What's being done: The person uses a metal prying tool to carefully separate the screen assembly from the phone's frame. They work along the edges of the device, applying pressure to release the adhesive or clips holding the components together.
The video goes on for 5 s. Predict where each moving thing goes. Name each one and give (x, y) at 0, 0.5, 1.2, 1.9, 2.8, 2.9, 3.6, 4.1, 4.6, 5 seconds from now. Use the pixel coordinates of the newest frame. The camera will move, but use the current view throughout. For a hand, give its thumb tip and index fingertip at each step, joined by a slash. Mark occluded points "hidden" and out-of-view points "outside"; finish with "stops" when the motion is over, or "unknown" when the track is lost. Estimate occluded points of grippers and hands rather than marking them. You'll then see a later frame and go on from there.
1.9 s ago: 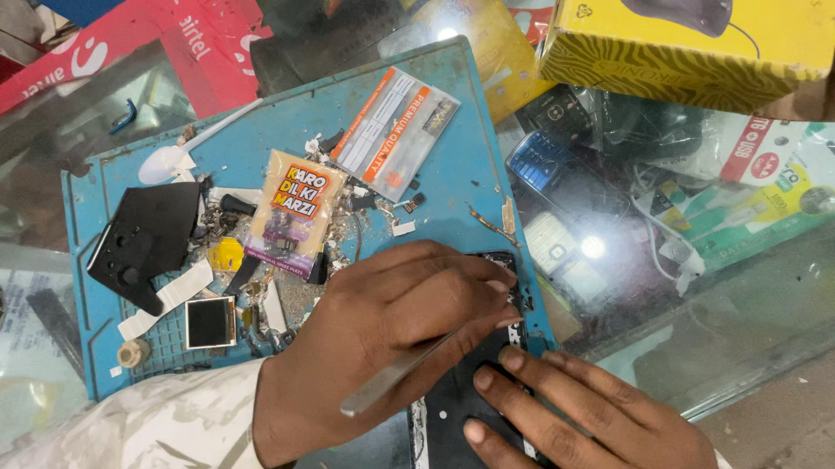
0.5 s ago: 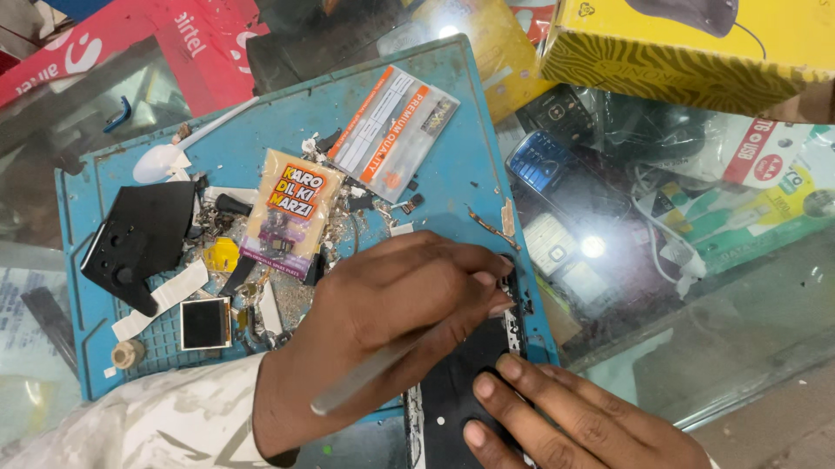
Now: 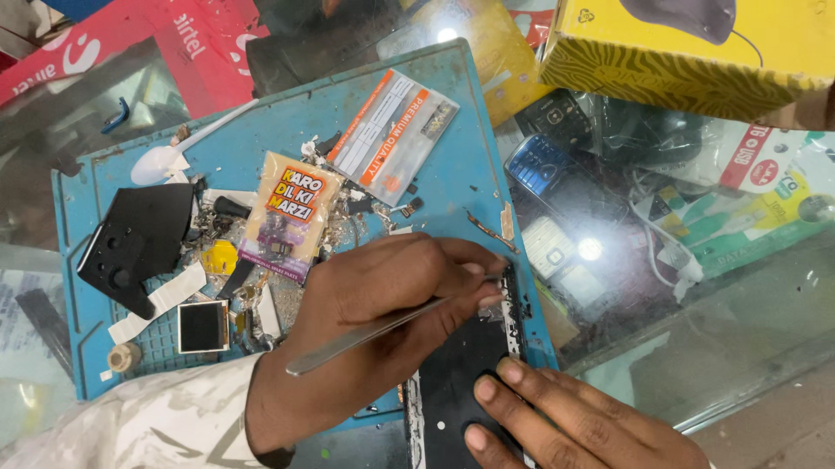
metal tweezers: (394, 322) (391, 297) (393, 309) (397, 296) (398, 325) (396, 316) (411, 353) (406, 346) (391, 329) (394, 340)
left hand: (487, 306)/(471, 285) (491, 296)/(469, 286) (495, 303)/(466, 294) (490, 307)/(467, 297) (501, 305)/(474, 287) (489, 309)/(459, 300) (490, 308)/(481, 298) (498, 327)/(482, 316) (492, 327)/(467, 312) (484, 309)/(459, 306)
right hand: (509, 431)/(473, 410) (507, 443)/(475, 418) (511, 435)/(478, 418) (517, 444)/(481, 423) (525, 445)/(483, 424) (522, 446)/(484, 422) (519, 434)/(485, 417) (518, 439)/(485, 418) (529, 434)/(493, 417) (525, 440)/(490, 421)

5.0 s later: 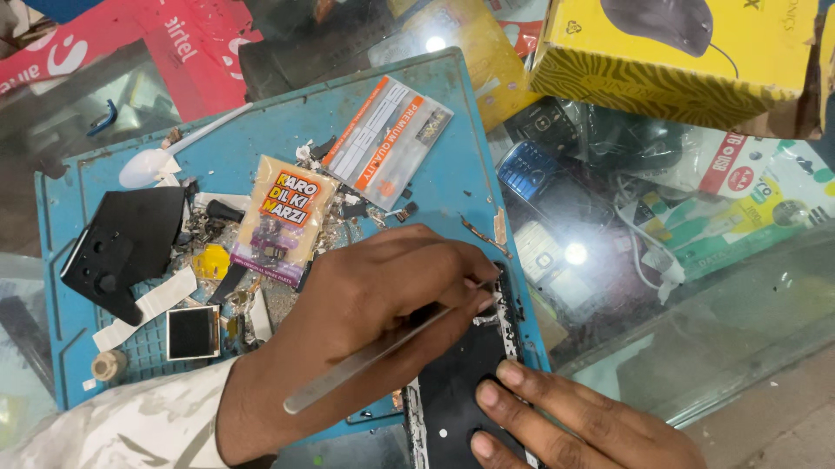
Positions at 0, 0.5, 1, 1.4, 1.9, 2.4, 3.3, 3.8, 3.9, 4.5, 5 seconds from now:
metal tweezers: (389, 344) (393, 353) (395, 353) (389, 350) (388, 346) (384, 333) (382, 323) (385, 327) stops

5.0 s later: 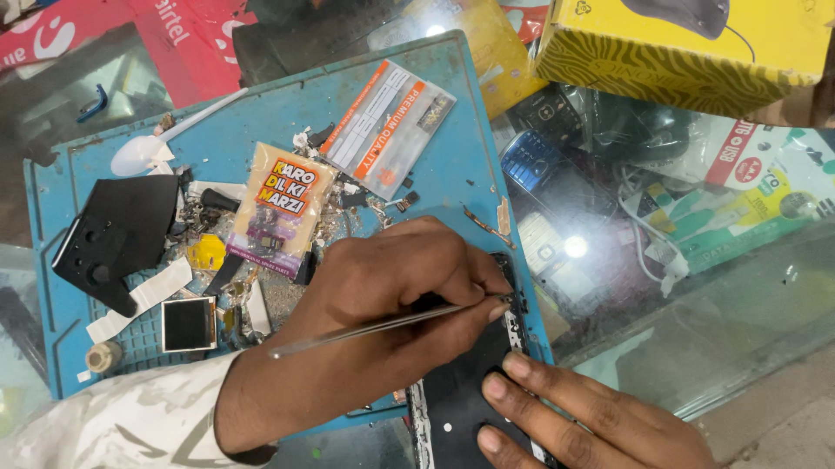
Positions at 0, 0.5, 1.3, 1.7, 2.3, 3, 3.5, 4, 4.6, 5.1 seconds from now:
metal tweezers: (388, 324) (396, 355) (384, 328) (388, 334) (383, 324) (333, 395) (311, 441) outside outside hidden
left hand: (486, 320)/(460, 315) (492, 318)/(462, 321) (488, 320)/(453, 317) (497, 318)/(465, 308) (486, 306)/(455, 301) (483, 367)/(445, 350) (477, 422)/(426, 400) outside outside/(313, 372) unknown
right hand: (525, 439)/(489, 430) (526, 440)/(493, 428) (525, 441)/(487, 429) (526, 439)/(492, 431) (526, 441)/(492, 432) outside/(486, 439) outside/(551, 419) (539, 380)/(548, 354) (584, 358)/(564, 331) outside

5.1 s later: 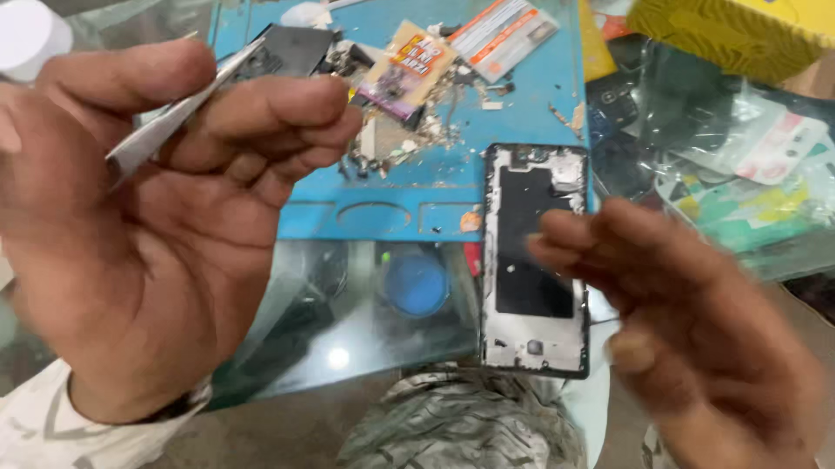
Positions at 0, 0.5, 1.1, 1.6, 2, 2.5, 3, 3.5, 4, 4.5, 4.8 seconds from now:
metal tweezers: (180, 112) (160, 208) (393, 467) (422, 436) (453, 402) (507, 343) (497, 350) (495, 351) (499, 336) (498, 349) (497, 348)
left hand: outside/(187, 101) (35, 257)/(114, 135) outside/(353, 461) (415, 384)/(416, 389) (316, 367)/(318, 350) (515, 331)/(514, 324) (511, 334)/(507, 328) (497, 334)/(515, 329) (514, 339)/(517, 318) (503, 338)/(513, 324) (498, 331)/(508, 319)
right hand: (600, 323)/(609, 211) outside/(367, 348) outside/(435, 427) (583, 408)/(607, 387) (597, 405)/(621, 393) (431, 357)/(441, 323) (460, 374)/(475, 334) (533, 418)/(557, 371) (582, 432)/(608, 380) (587, 404)/(619, 352) (612, 415)/(648, 362)

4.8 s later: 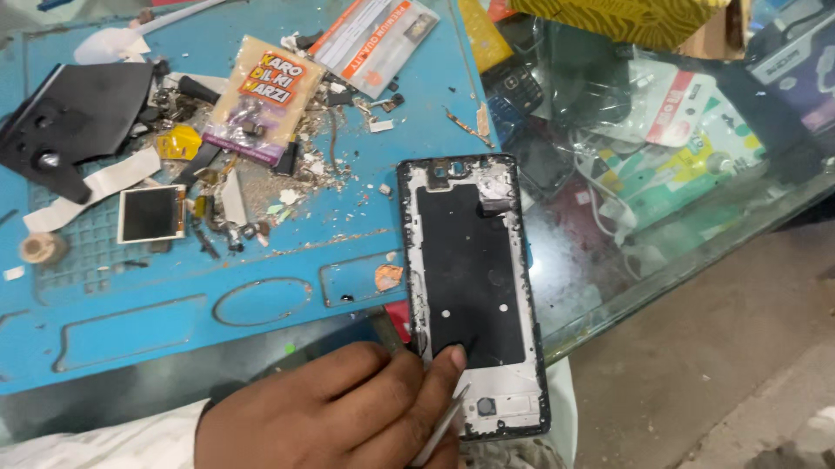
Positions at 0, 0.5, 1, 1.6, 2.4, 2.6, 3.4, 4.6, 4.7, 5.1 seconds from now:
metal tweezers: (431, 446) (434, 440) (424, 428) (417, 374) (432, 404) (429, 428) (333, 437) outside outside outside
black and silver phone frame: (472, 294) (472, 294) (472, 294) (486, 270) (495, 269) (493, 281) (504, 261) (495, 251) stops
left hand: (428, 415)/(441, 398) (430, 418)/(439, 397) (460, 392)/(465, 382) (460, 405)/(445, 353) (471, 430)/(447, 389) (462, 407)/(468, 376) (424, 404)/(413, 373) (431, 421)/(402, 413) (435, 432)/(403, 414) (441, 434)/(411, 402)
right hand: (576, 456)/(605, 382) (605, 447)/(648, 365) (511, 399)/(499, 354) (496, 430)/(516, 380) (508, 344)/(560, 149) (497, 348)/(534, 166) (484, 403)/(458, 253) (491, 409)/(458, 244) (491, 405)/(459, 245) (489, 393)/(459, 240)

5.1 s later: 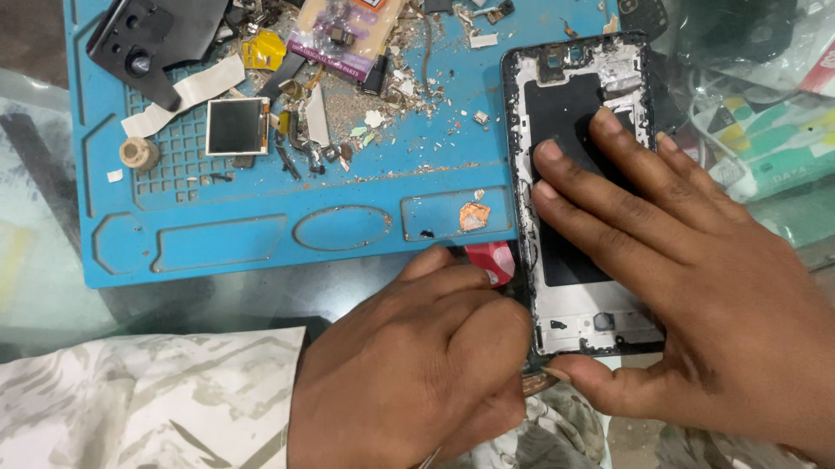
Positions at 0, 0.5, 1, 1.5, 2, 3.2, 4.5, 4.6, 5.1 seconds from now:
metal tweezers: (433, 453) (441, 405) (553, 407) (473, 303) (431, 332) (400, 347) (409, 350) (423, 369) (400, 345)
black and silver phone frame: (590, 198) (587, 208) (615, 191) (588, 191) (601, 210) (663, 249) (635, 253) stops
left hand: (508, 397)/(482, 361) (508, 364)/(487, 329) (575, 401)/(577, 398) (545, 345)/(499, 283) (493, 316)/(486, 254) (473, 309)/(446, 297) (494, 303)/(468, 295) (500, 327)/(481, 309) (487, 301)/(470, 285)
right hand: (562, 361)/(546, 189) (542, 361)/(553, 191) (722, 153)/(774, 39) (703, 252)/(766, 190) (623, 302)/(646, 112) (645, 267)/(706, 188) (629, 264)/(663, 207) (629, 263)/(662, 210) (626, 265)/(659, 219)

